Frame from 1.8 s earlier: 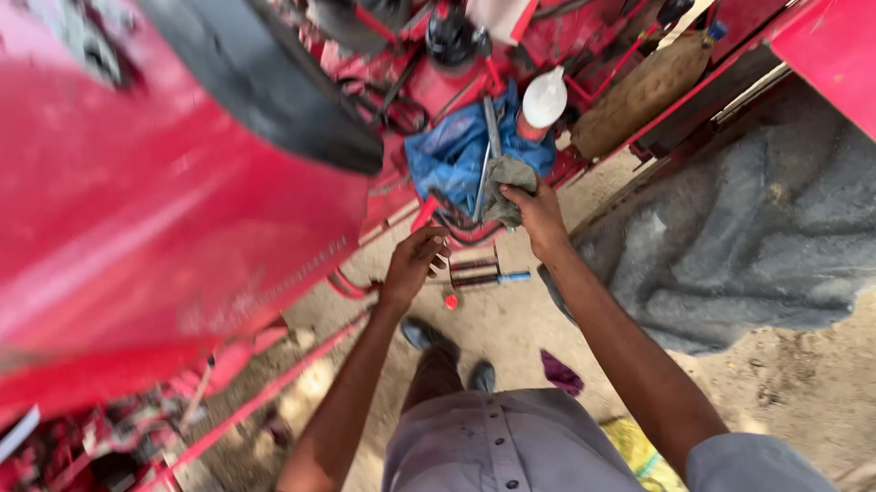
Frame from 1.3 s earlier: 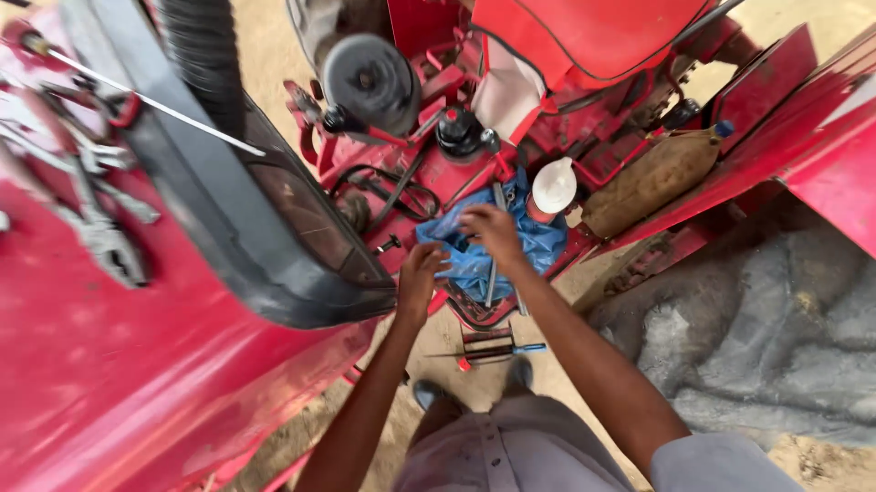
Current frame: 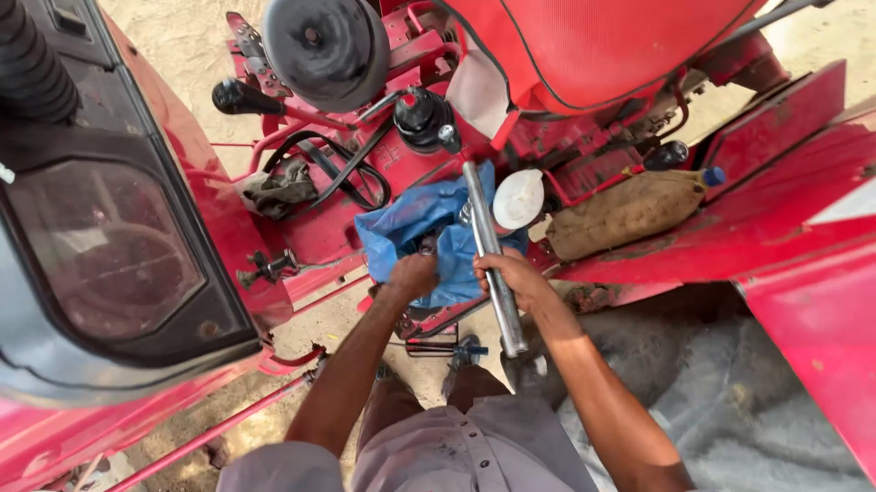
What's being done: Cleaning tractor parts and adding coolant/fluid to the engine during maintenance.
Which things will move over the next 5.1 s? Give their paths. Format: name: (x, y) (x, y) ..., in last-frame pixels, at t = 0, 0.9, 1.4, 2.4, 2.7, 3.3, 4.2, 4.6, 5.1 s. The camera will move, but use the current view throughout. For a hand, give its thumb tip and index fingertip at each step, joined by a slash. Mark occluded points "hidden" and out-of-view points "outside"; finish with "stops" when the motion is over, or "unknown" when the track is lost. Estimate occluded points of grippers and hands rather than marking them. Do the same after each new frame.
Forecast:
bunch of long steel socket bars: (491, 257) (522, 335) (565, 344) (611, 398) (564, 414) (507, 369) (461, 305) (450, 289) hidden
blue plastic bag: (427, 239) (452, 256) (470, 260) (491, 274) (500, 271) (494, 253) (482, 268) (487, 274) (489, 282)
pink patterned cloth: hidden hidden (422, 250) (417, 280) (429, 281) (444, 309) (400, 303) (402, 295) (410, 296)
left hand: (436, 278)/(432, 268) (465, 271)/(462, 253) (418, 221)/(396, 202) (427, 230)/(412, 230) (429, 228)/(423, 237) (455, 253)/(453, 261) (416, 249)/(434, 217) (412, 237)/(424, 203) (409, 241)/(423, 204)
right hand: (479, 262)/(477, 262) (511, 324)/(514, 321) (533, 316)/(536, 313) (550, 318)/(548, 313) (522, 365)/(520, 358) (490, 282)/(481, 276) (451, 209)/(434, 211) (477, 239)/(460, 236) (464, 276)/(461, 272)

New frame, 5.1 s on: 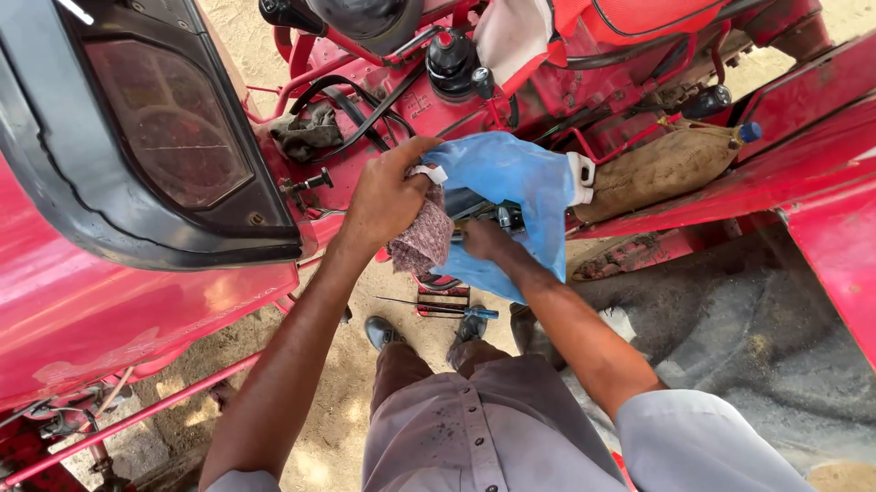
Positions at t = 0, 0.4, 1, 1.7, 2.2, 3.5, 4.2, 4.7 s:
blue plastic bag: (504, 208) (515, 222) (469, 228) (490, 229) (485, 241) (438, 236) stops
pink patterned cloth: (423, 232) (434, 250) (445, 303) (432, 280) (438, 207) (87, 257) outside outside
left hand: (422, 177)/(436, 141) (435, 203)/(442, 148) (454, 256)/(467, 243) (429, 247)/(428, 239) (407, 175)/(427, 141) outside outside outside
right hand: (462, 237)/(458, 233) (458, 228)/(453, 216) (458, 223)/(454, 209) (475, 222)/(478, 222) (572, 213)/(559, 197) outside outside outside

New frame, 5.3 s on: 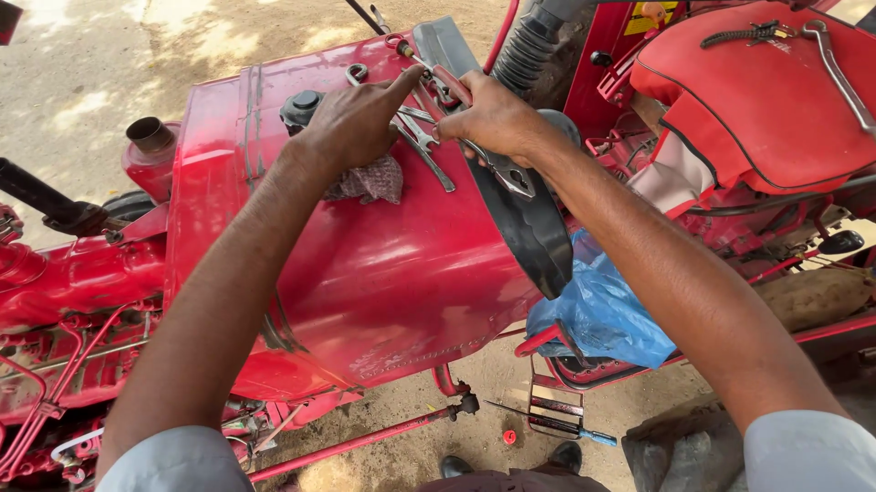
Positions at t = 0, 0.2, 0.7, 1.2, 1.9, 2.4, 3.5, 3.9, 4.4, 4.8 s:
blue plastic bag: (602, 312) (602, 312) (602, 312) (602, 312) (602, 312) (602, 312) (614, 270) (617, 276) (604, 283) (597, 276)
pink patterned cloth: (367, 180) (360, 179) (351, 180) (347, 170) (363, 145) (579, 247) (577, 329) (617, 306) (603, 314) (612, 320)
red-handled pliers: (486, 144) (505, 152) (527, 177) (521, 181) (655, 183) (635, 246) (593, 305) (598, 315) (604, 329) (610, 341)
bunch of steel spanners: (411, 134) (415, 132) (424, 137) (408, 149) (471, 120) (707, 193) (584, 293) (597, 309) (612, 290) hidden
left hand: (388, 136)/(413, 64) (384, 136)/(418, 113) (390, 138)/(413, 117) (385, 164)/(403, 134) (425, 119)/(430, 94) (666, 217)/(634, 199) (604, 303)/(587, 295) (620, 297)/(608, 293) (614, 296)/(602, 293) (632, 298)/(614, 290)
right hand: (438, 135)/(450, 97) (459, 145)/(476, 105) (472, 172)/(490, 116) (468, 181)/(486, 119) (611, 163)/(623, 112) (645, 220)/(654, 214) (604, 313)/(604, 289) (628, 316)/(622, 298) (640, 284)/(625, 289) (621, 305)/(615, 303)

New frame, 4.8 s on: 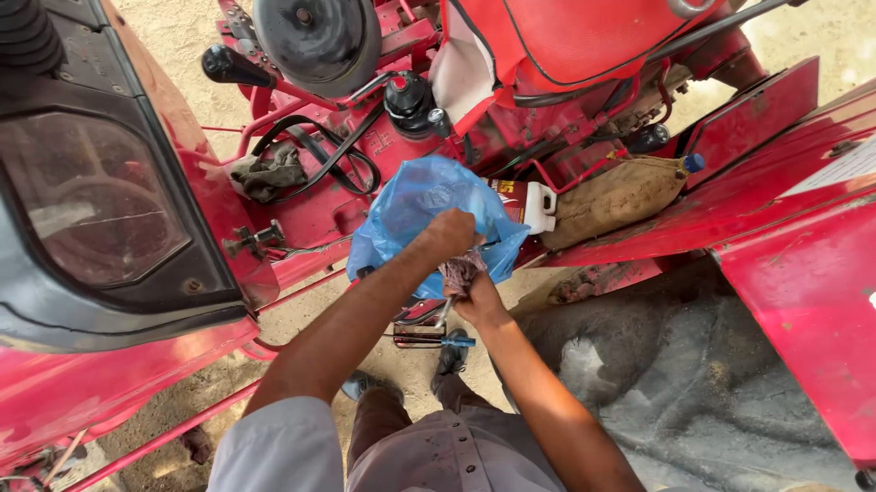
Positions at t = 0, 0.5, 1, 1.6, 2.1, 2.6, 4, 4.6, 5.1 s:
blue plastic bag: (435, 221) (458, 216) (498, 259) (374, 299) (374, 299) (374, 299) hidden hidden hidden
pink patterned cloth: (461, 271) (399, 228) (394, 306) (448, 487) outside outside outside outside outside
red-handled pliers: (448, 303) (460, 294) (449, 257) hidden hidden hidden hidden hidden hidden
left hand: (482, 242)/(465, 232) (412, 200)/(385, 183) (407, 259)/(394, 263) (427, 466)/(417, 409) outside/(180, 491) outside outside outside outside
right hand: (462, 257)/(453, 256) (465, 258)/(458, 261) (465, 235)/(455, 241) (477, 365)/(397, 292) (195, 432)/(196, 416) outside outside outside (18, 413)/(19, 406)

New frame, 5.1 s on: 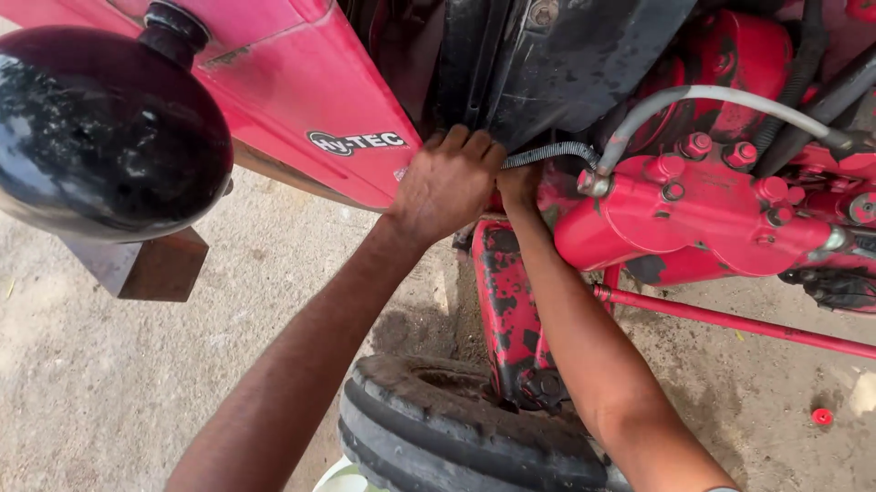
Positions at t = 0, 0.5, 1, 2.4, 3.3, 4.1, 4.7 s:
pink patterned cloth: (401, 176) (408, 165) (417, 163) (420, 166) (417, 174) (420, 177) (419, 181)
left hand: (495, 180)/(491, 166) (486, 158)/(479, 158) (492, 159)/(487, 157) (492, 162)/(484, 158) (488, 167)/(480, 160) (489, 168)/(480, 160) (483, 172)/(471, 164)
right hand: (502, 147)/(504, 140) (504, 148)/(510, 140) (511, 143)/(521, 134) (530, 153)/(521, 163) (515, 169)/(513, 150) (525, 170)/(518, 144) (529, 167)/(525, 155)

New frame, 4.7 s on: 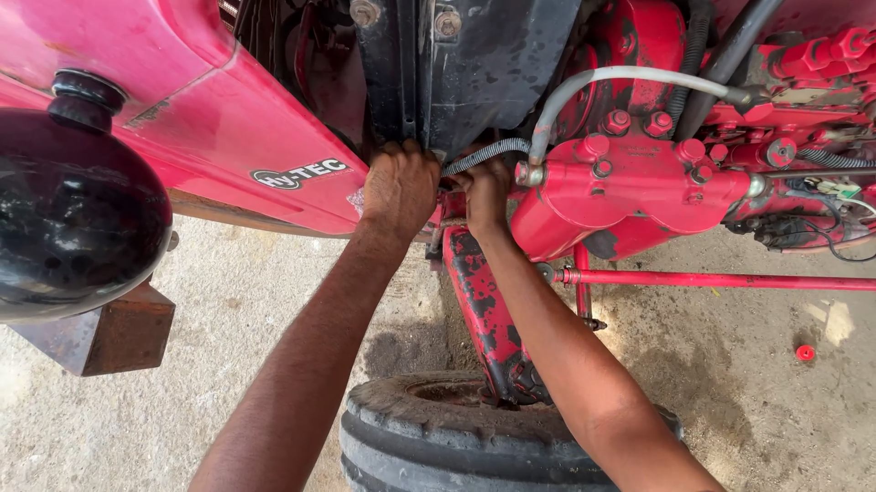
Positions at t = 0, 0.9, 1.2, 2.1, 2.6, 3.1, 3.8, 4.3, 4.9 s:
pink patterned cloth: (357, 200) (357, 202) (357, 203) (361, 205) (368, 209) (370, 209) (420, 378) (432, 400) (487, 377)
small metal drain plug: hidden hidden hidden hidden hidden hidden (440, 269) (465, 306) (589, 282)
left hand: (419, 176)/(407, 171) (421, 176)/(407, 170) (420, 179)/(404, 174) (419, 178)/(407, 170) (423, 182)/(410, 173) (427, 184)/(415, 175) (391, 365)/(406, 344) (404, 397)/(413, 365) (435, 364)/(437, 280)
right hand: (467, 160)/(461, 149) (460, 150)/(451, 148) (458, 152)/(455, 147) (476, 157)/(477, 158) (475, 158)/(470, 153) (465, 180)/(458, 171) (442, 271)/(436, 262) (472, 305)/(454, 292) (620, 275)/(580, 271)

